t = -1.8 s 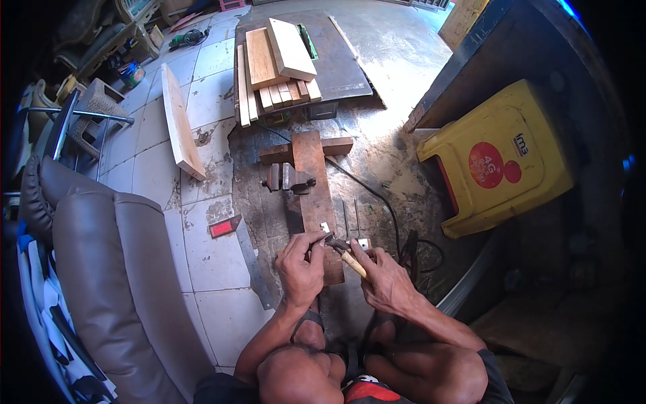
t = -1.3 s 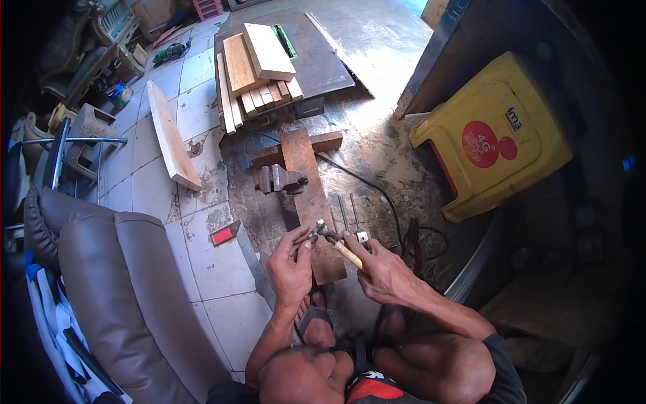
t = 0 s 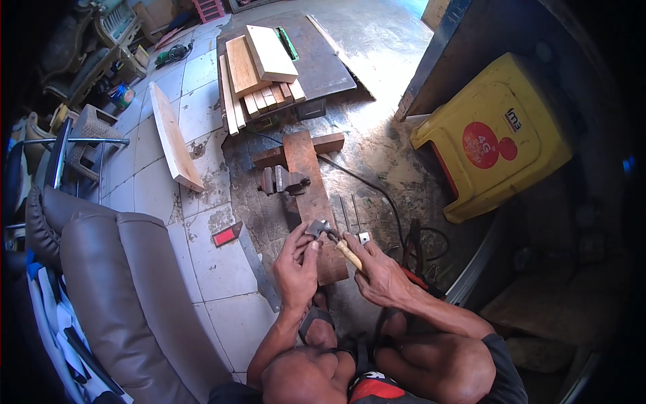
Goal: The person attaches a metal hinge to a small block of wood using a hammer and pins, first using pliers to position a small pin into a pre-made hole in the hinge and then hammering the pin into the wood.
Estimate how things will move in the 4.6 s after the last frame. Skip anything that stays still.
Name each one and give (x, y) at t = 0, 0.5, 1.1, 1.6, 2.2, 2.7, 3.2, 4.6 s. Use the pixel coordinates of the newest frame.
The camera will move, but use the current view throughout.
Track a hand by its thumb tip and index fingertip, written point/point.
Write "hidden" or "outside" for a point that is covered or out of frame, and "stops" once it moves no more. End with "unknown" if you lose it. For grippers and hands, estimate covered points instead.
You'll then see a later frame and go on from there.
right hand: (359, 273)/(348, 234) (360, 275)/(347, 235) (359, 275)/(347, 235) (360, 274)/(346, 235) (370, 277)/(353, 239) (371, 271)/(357, 233) (350, 261)/(345, 230) (367, 264)/(343, 229)

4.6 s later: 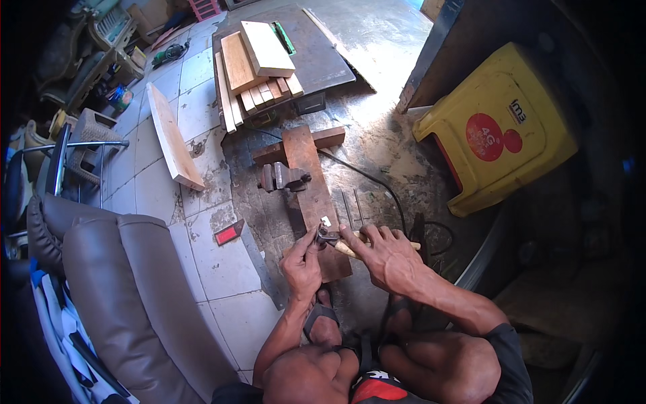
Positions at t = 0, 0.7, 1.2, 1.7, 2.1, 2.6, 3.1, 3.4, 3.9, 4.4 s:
right hand: (371, 260)/(346, 225) (367, 259)/(346, 226) (364, 259)/(341, 227) (364, 263)/(343, 228) (369, 262)/(348, 225) (369, 259)/(350, 219) (370, 268)/(349, 224) (369, 267)/(351, 225) (366, 272)/(350, 226) (365, 275)/(353, 231)

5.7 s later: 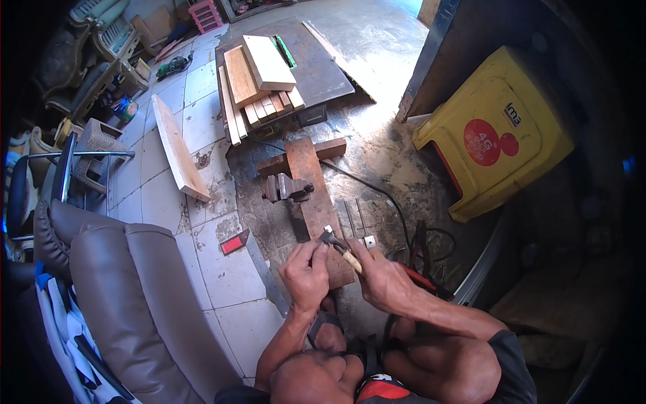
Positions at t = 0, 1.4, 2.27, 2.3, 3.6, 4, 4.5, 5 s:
pincer pliers with pale yellow handles: (350, 259) (378, 255) (378, 239) (386, 239) (447, 262) stops
small metal hinge plate: (325, 237) (315, 239) (317, 236) (317, 236) (362, 239) (349, 242) (337, 246) (329, 231)
thin metal pin: hidden hidden hidden hidden (379, 244) (364, 252) (358, 260) (378, 272)
left hand: (322, 245)/(321, 237) (322, 240)/(320, 232) (317, 241)/(315, 236) (316, 241)/(316, 237) (363, 241)/(371, 236) (347, 244)/(355, 239) (339, 243)/(344, 239) (328, 232)/(332, 223)
right hand: (368, 274)/(354, 234) (384, 272)/(378, 241) (378, 254)/(377, 233) (387, 252)/(388, 233) (383, 253)/(386, 251) (369, 264)/(374, 266) (369, 272)/(374, 272) (387, 275)/(390, 274)

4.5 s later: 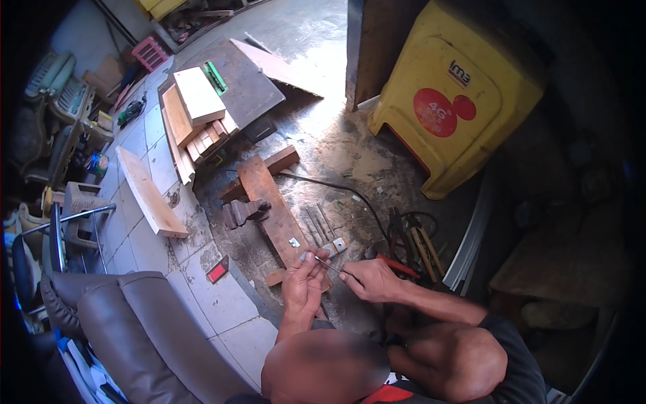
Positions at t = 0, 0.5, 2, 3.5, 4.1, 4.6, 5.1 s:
pincer pliers with pale yellow handles: (422, 250) (422, 250) (331, 290) (340, 297) stops
small metal hinge plate: (307, 257) (295, 244) (305, 253) (310, 266) stops
thin metal pin: (330, 267) (362, 270) hidden hidden hidden hidden hidden
left hand: (308, 253)/(314, 247) (293, 246)/(296, 235) (300, 265)/(297, 247) (302, 276)/(302, 259) stops
right hand: (343, 276)/(350, 274) (370, 271)/(375, 269) (358, 308)/(324, 286) (367, 312)/(337, 300) (364, 315)/(337, 303) stops

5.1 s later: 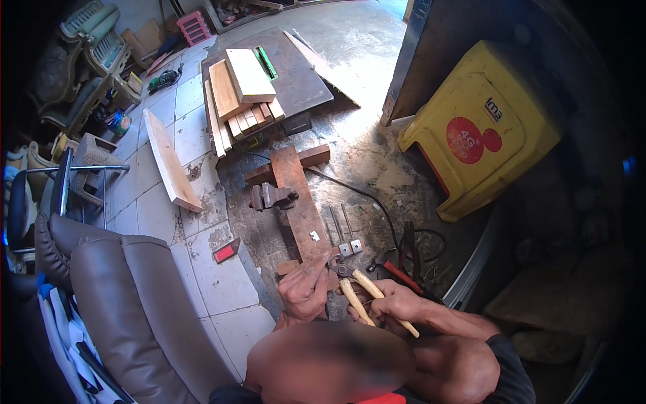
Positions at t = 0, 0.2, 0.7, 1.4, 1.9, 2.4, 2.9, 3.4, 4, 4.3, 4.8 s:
pincer pliers with pale yellow handles: (361, 290) (361, 288) (366, 273) (382, 266) (388, 278) (388, 278) (388, 278) (388, 278) (388, 278) hidden hidden
small metal hinge plate: (331, 262) (329, 260) (323, 256) (310, 254) (310, 252) (309, 252) (304, 254) (304, 256) (310, 253) stops
hammer with orange handle: (397, 272) (397, 272) (397, 272) (397, 272) (397, 272) (397, 272) (397, 272) (397, 272) (371, 245) (328, 249) (324, 250)
left hand: (321, 270)/(326, 252) (319, 267)/(321, 250) (322, 261)/(319, 249) (307, 252)/(305, 250) (307, 255)/(300, 248) (305, 256)/(301, 251) (303, 258)/(297, 250) (301, 260)/(295, 258) (322, 274)/(312, 257) stops
right hand: (375, 317)/(349, 305) (379, 314)/(346, 293) (380, 293)/(356, 253) (394, 283)/(385, 256) (417, 260)/(425, 245) (434, 249)/(443, 233) (392, 285)/(396, 266) (408, 267)/(414, 263) (385, 268)/(386, 251) (353, 272)/(344, 249) (351, 269)/(342, 245)

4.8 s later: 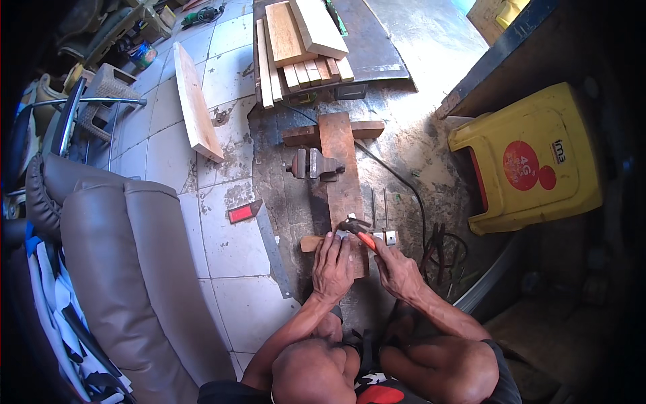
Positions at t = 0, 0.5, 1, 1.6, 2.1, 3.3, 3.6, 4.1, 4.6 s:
pincer pliers with pale yellow handles: hidden hidden hidden hidden hidden (415, 268) (391, 279) (383, 280) (382, 284)
small metal hinge plate: (341, 233) (341, 232) (341, 233) (340, 233) (342, 232) (337, 224) (360, 236) (359, 237) (358, 240)
hammer with orange handle: (365, 238) (367, 239) (371, 240) (373, 243) (366, 238) (465, 262) stops
left hand: (349, 258)/(345, 238) (349, 257)/(346, 239) (348, 257)/(346, 239) (348, 256)/(345, 239) (349, 256)/(346, 239) (335, 232)/(333, 222) (352, 236)/(353, 226) (352, 238)/(352, 228) (350, 242)/(352, 232)
right hand: (379, 260)/(377, 234) (379, 263)/(376, 235) (381, 262)/(380, 236) (384, 267)/(381, 242) (379, 261)/(376, 236) (407, 287)/(415, 269) (390, 295)/(378, 280) (387, 285)/(362, 272) (388, 287)/(364, 273)

